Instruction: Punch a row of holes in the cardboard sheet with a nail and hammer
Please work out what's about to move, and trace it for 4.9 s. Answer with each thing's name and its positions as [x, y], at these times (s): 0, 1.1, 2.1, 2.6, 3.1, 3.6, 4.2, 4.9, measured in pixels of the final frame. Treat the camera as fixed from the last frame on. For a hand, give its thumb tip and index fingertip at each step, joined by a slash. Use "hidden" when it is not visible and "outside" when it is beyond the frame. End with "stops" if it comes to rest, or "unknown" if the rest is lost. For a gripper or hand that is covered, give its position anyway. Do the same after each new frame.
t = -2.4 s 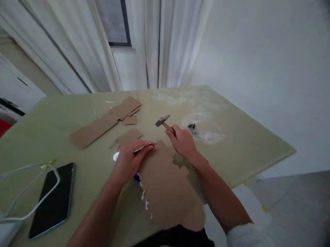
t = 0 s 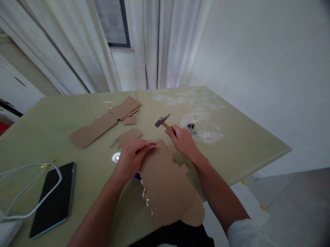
hammer with wooden handle: [167, 126] [168, 132] [167, 133] [167, 135] [168, 137] [167, 137] [167, 138] [166, 140]
small metal nail: [153, 143] [152, 144] [151, 144] [150, 147] [150, 147] stops
left hand: [152, 144]/[156, 145] [152, 144]/[157, 146] [153, 145]/[157, 148] [153, 146]/[157, 148] [153, 146]/[157, 148] [159, 153]/[155, 145] stops
right hand: [166, 130]/[170, 135] [168, 137]/[179, 143] [167, 138]/[178, 144] [168, 140]/[177, 145] [168, 142]/[178, 147] [168, 142]/[177, 147] stops

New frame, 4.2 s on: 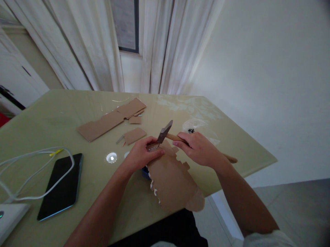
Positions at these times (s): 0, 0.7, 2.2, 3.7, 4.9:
left hand: [164, 150]/[160, 145] [164, 151]/[162, 145] [164, 150]/[161, 145] [147, 136]/[146, 136] [117, 128]/[114, 124]
right hand: [174, 142]/[181, 148] [173, 144]/[180, 149] [172, 145]/[178, 150] [171, 134]/[174, 137] [171, 134]/[174, 137]

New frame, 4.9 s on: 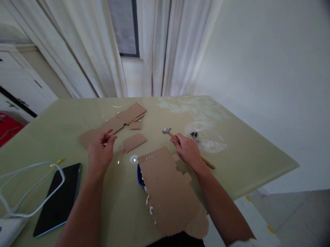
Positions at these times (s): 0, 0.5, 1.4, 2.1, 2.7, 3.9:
small metal nail: [111, 136] [152, 138] [158, 148] stops
left hand: [115, 136]/[113, 132] [155, 139]/[151, 140] [157, 150]/[158, 150] stops

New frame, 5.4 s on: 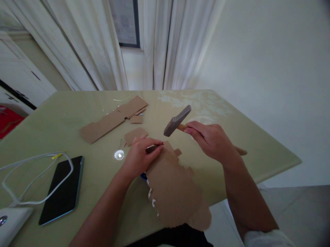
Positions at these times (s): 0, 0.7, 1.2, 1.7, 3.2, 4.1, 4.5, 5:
hammer with wooden handle: [182, 128] [175, 134] [176, 133] [177, 131] [177, 134] [175, 137] stops
right hand: [185, 129]/[186, 133] [179, 134]/[183, 136] [178, 136]/[183, 137] [179, 134]/[184, 136] [179, 137]/[183, 138] [177, 139]/[183, 140] stops

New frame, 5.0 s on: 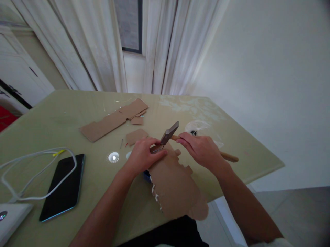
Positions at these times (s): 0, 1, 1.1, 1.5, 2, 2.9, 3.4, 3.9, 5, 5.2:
hammer with wooden handle: [175, 138] [175, 140] [174, 141] [172, 142] [173, 140] [177, 136] [171, 143] [174, 137] [175, 132] [175, 133]
left hand: [165, 151]/[162, 147] [165, 151]/[162, 147] [165, 151]/[163, 147] [165, 151]/[163, 147] [165, 151]/[163, 146] [160, 145]/[162, 147] [155, 144]/[159, 146] [157, 143]/[161, 145] [115, 140]/[114, 143] [119, 140]/[116, 144]
right hand: [176, 140]/[181, 142] [176, 141]/[180, 144] [175, 142]/[180, 145] [175, 143]/[180, 146] [175, 142]/[180, 145] [180, 138]/[180, 140] [174, 142]/[178, 144] [176, 136]/[179, 139] [176, 132]/[178, 137] [176, 133]/[178, 137]

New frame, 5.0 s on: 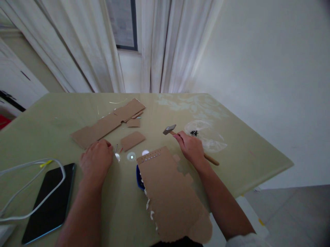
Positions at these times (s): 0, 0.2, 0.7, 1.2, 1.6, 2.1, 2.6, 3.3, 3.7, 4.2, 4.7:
hammer with wooden handle: [174, 134] [174, 134] [173, 135] [172, 135] [172, 134] [173, 134] [171, 136] [171, 137] [170, 136] [171, 136] [181, 136]
small metal nail: [117, 148] [116, 147] [113, 145] [130, 135] [157, 142] [159, 149] [162, 149] [163, 149] stops
left hand: [109, 146]/[109, 148] [114, 145]/[112, 148] [111, 146]/[109, 147] [131, 136]/[129, 135] [160, 141]/[156, 141] [158, 147]/[155, 148] [161, 149]/[160, 149] [160, 149]/[162, 147] [161, 149]/[162, 148] [163, 151]/[164, 152] [163, 151]/[165, 151]

